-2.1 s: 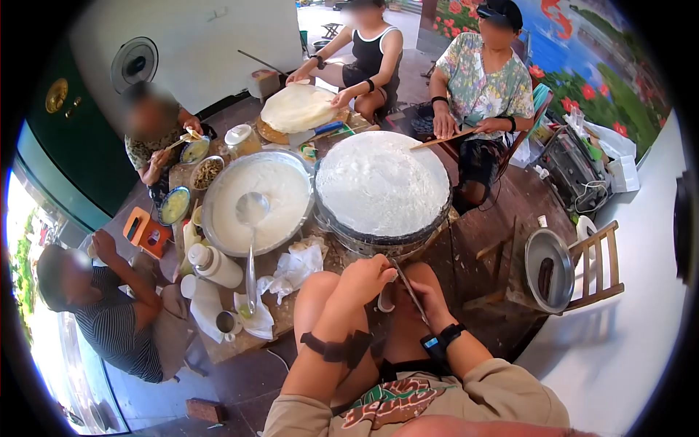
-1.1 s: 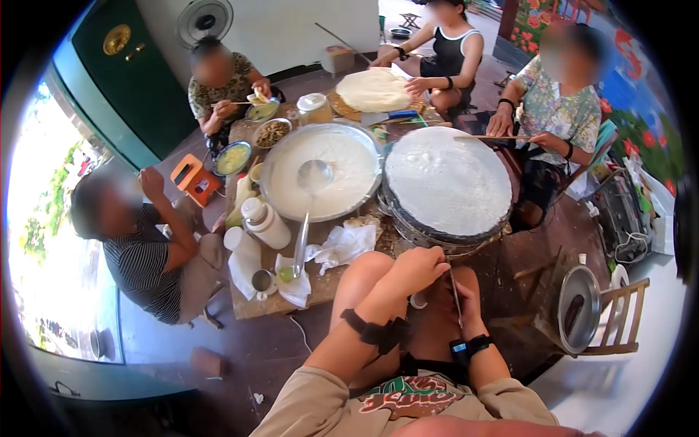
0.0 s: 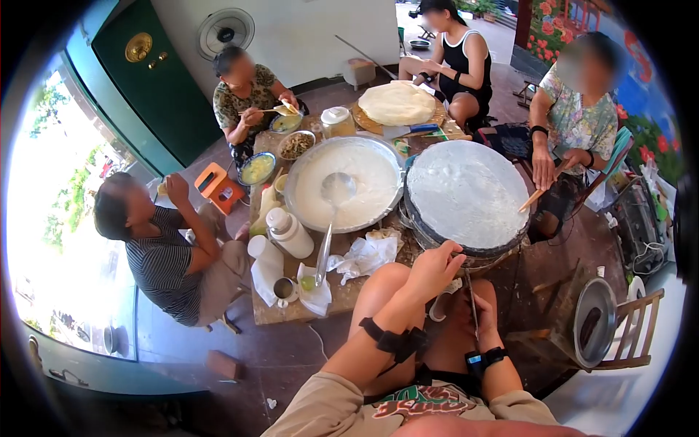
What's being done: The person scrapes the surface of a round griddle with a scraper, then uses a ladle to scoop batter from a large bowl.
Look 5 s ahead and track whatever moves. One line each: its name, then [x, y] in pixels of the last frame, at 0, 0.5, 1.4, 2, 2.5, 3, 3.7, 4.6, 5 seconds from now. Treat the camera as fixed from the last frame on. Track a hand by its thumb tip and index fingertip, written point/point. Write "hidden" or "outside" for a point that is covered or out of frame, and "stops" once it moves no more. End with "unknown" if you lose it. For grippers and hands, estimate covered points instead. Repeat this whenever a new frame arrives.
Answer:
left hand: [462, 257]/[457, 249] [462, 257]/[457, 251] [462, 259]/[458, 252] [462, 259]/[458, 252] [462, 259]/[458, 253] [463, 260]/[458, 256] [275, 231]/[246, 192] [235, 232]/[232, 216] [420, 373]/[430, 338]
right hand: [476, 293]/[466, 295] [477, 292]/[468, 295] [476, 293]/[465, 292] [476, 293]/[466, 293] [477, 294]/[466, 292] [475, 292]/[470, 298] [477, 293]/[468, 296] [490, 298]/[478, 294] [486, 297]/[474, 294]

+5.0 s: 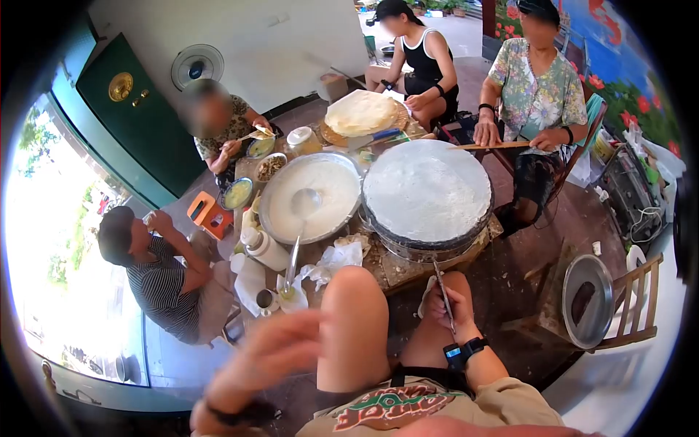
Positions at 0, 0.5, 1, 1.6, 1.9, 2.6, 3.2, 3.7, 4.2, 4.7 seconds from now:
left hand: [321, 350]/[332, 320] [398, 241]/[407, 224] [372, 217]/[368, 208] [371, 219]/[363, 210] [370, 217]/[362, 209] [39, 290]/[39, 288] [340, 358]/[356, 337] [401, 243]/[408, 249] [377, 235]/[383, 251] [380, 235]/[389, 244]

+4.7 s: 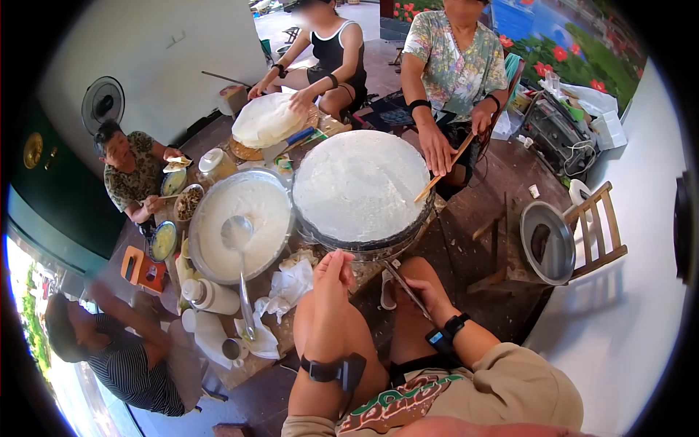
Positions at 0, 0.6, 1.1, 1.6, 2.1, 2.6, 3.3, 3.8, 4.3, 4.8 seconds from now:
dark flat scraper: [407, 290] [407, 290] [407, 290] [406, 290] [407, 292] [407, 291] [406, 292] [405, 292] [380, 216] [353, 149]
left hand: [336, 251]/[349, 258] [344, 248]/[354, 266] [345, 249]/[356, 253] [346, 251]/[353, 248] [347, 252]/[354, 250] [347, 250]/[355, 248] [348, 250]/[356, 248] [191, 188]/[187, 169] [364, 230]/[362, 205] [332, 156]/[334, 154]
right hand: [409, 281]/[395, 283] [407, 280]/[394, 283] [407, 281]/[393, 284] [406, 281]/[392, 285] [408, 282]/[394, 285] [408, 280]/[393, 284] [407, 282]/[397, 287] [407, 286]/[400, 291] [394, 221]/[389, 207] [368, 148]/[359, 144]

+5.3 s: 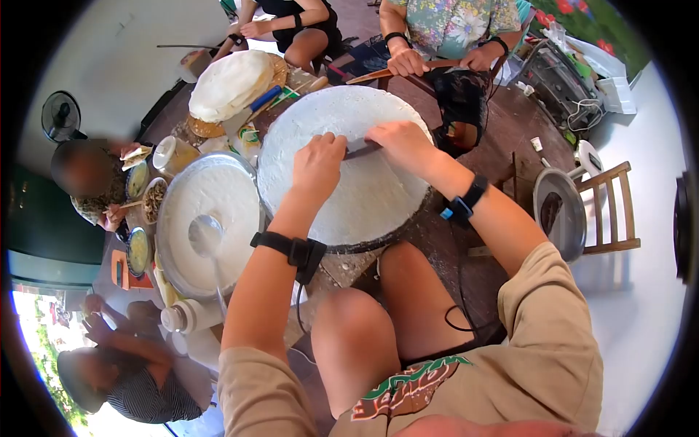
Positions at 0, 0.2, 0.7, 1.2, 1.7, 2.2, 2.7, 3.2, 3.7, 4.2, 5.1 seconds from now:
dark flat scraper: [359, 150] [381, 188] [369, 246] [321, 175] [313, 101] [304, 170] [340, 251] [281, 154] [277, 114] [268, 154] [353, 253]
left hand: [331, 156]/[338, 152] [350, 193]/[358, 189] [339, 251]/[351, 243] [287, 186]/[298, 181] [286, 111]/[296, 103] [278, 177]/[285, 171] [312, 256]/[316, 253] [245, 162]/[256, 156] [262, 121]/[265, 111] [245, 158]/[251, 153] [325, 265]/[327, 262]
right hand: [382, 143]/[373, 140] [405, 187]/[397, 182] [396, 250]/[395, 246] [353, 170]/[343, 168] [337, 97]/[333, 97] [331, 166]/[331, 165] [369, 250]/[370, 248] [311, 149]/[310, 149] [300, 112]/[300, 111] [293, 153]/[291, 150] [385, 245]/[382, 244]

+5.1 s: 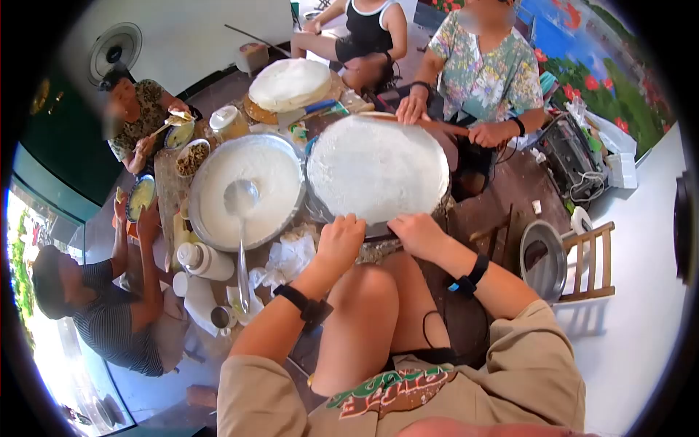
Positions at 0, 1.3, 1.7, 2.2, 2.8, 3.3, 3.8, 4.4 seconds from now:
dark flat scraper: [377, 232] [368, 133] [371, 181] [374, 230] [351, 132] [353, 120] [335, 143] [333, 195]
left hand: [353, 236]/[356, 233] [346, 126]/[351, 127] [347, 177]/[351, 177] [347, 230]/[353, 228] [323, 131]/[333, 129] [333, 117]/[342, 115] [314, 140]/[320, 140] [309, 196]/[313, 196]
right hand: [402, 232]/[400, 230] [386, 137]/[385, 136] [393, 186]/[391, 185] [397, 238]/[397, 236] [374, 136]/[371, 134] [370, 122]/[369, 122] [357, 150]/[355, 147] [357, 196]/[353, 194]

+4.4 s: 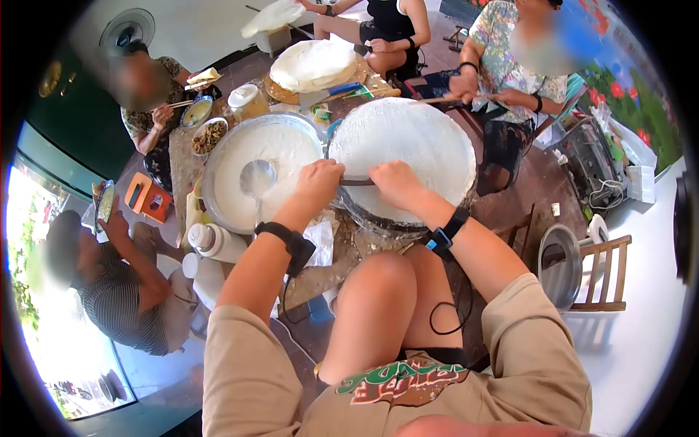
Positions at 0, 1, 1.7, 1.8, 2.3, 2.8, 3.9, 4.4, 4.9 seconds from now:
dark flat scraper: [357, 181] [423, 150] [389, 130] [385, 144] [407, 212] [444, 228] [435, 187] [426, 224] [415, 224]
left hand: [332, 180]/[336, 180] [393, 148]/[397, 148] [362, 128]/[367, 128] [358, 144]/[364, 143] [379, 217]/[382, 213] [413, 229]/[418, 225] [416, 185]/[416, 184] [405, 220]/[409, 219] [385, 220]/[393, 217]
right hand: [383, 184]/[379, 182] [449, 156]/[443, 152] [409, 132]/[406, 131] [407, 145]/[404, 144] [429, 210]/[425, 207] [466, 228]/[462, 223] [452, 185]/[449, 185] [444, 232]/[444, 228] [438, 228]/[433, 224]

